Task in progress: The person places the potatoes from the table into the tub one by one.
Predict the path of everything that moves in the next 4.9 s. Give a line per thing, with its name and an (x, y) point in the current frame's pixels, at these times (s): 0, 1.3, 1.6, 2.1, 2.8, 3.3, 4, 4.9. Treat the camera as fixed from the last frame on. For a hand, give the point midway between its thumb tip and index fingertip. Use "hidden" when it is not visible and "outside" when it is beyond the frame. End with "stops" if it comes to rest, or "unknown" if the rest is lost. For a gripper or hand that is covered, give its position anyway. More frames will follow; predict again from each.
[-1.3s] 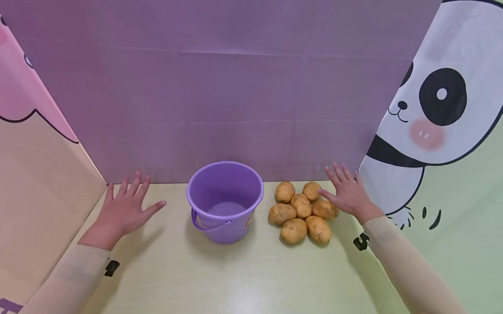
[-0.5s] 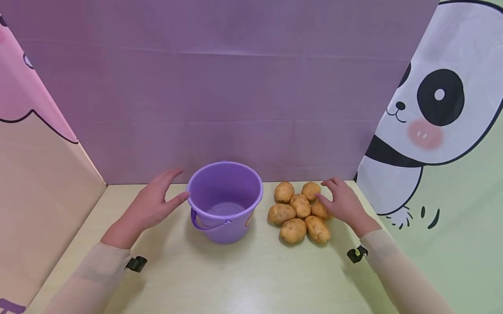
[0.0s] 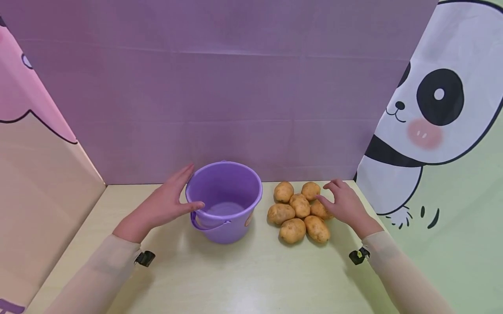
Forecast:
yellow-brown potato: (321, 210) (321, 210) (321, 210) (323, 208) (323, 208) (327, 205) (319, 193) (292, 178)
left hand: (193, 184) (203, 187) stops
right hand: (312, 193) (311, 198) (311, 201) (308, 203) (307, 204) (312, 200) (305, 190) (278, 176)

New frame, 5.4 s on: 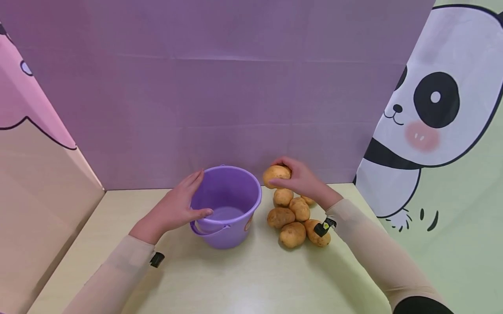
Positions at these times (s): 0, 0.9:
yellow-brown potato: (277, 176) (248, 174)
right hand: (262, 175) (236, 175)

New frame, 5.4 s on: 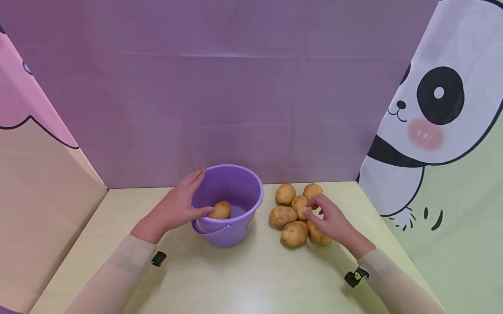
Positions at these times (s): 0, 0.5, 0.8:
right hand: (297, 209) (305, 218) (304, 221)

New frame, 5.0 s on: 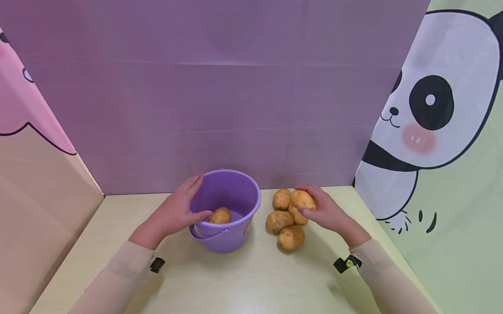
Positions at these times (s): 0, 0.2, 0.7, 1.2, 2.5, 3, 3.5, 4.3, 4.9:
yellow-brown potato: (303, 201) (300, 200) (291, 193) (282, 189) (255, 180) (244, 179) (235, 178) (225, 177) (226, 179)
right hand: (288, 198) (284, 197) (275, 191) (266, 187) (241, 179) (230, 178) (223, 178) (213, 176) (214, 179)

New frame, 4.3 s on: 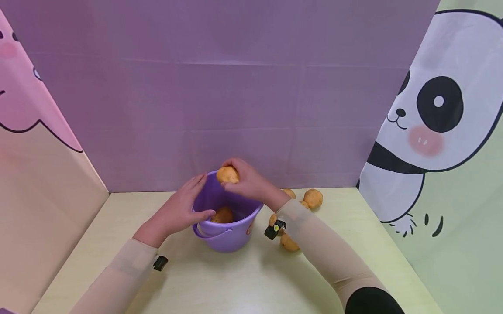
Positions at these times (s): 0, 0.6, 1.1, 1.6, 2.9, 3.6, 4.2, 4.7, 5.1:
yellow-brown potato: (229, 176) (229, 179) (231, 178) (239, 212) stops
right hand: (217, 176) (218, 178) (220, 178) (222, 178) (261, 201) (275, 229) (279, 238) (279, 240) (278, 244)

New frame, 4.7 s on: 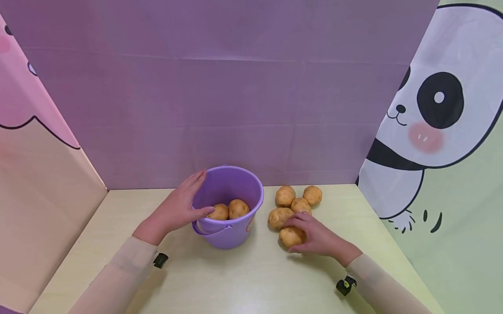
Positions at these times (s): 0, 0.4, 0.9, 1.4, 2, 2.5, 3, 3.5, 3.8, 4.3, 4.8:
yellow-brown potato: (292, 236) (292, 240) (292, 240) (290, 237) (289, 228) (287, 219) (283, 209) (276, 201) (267, 197) (255, 193) (241, 190)
right hand: (278, 237) (277, 241) (277, 241) (275, 238) (273, 230) (270, 220) (267, 211) (260, 204) (252, 200) (239, 196) (226, 194)

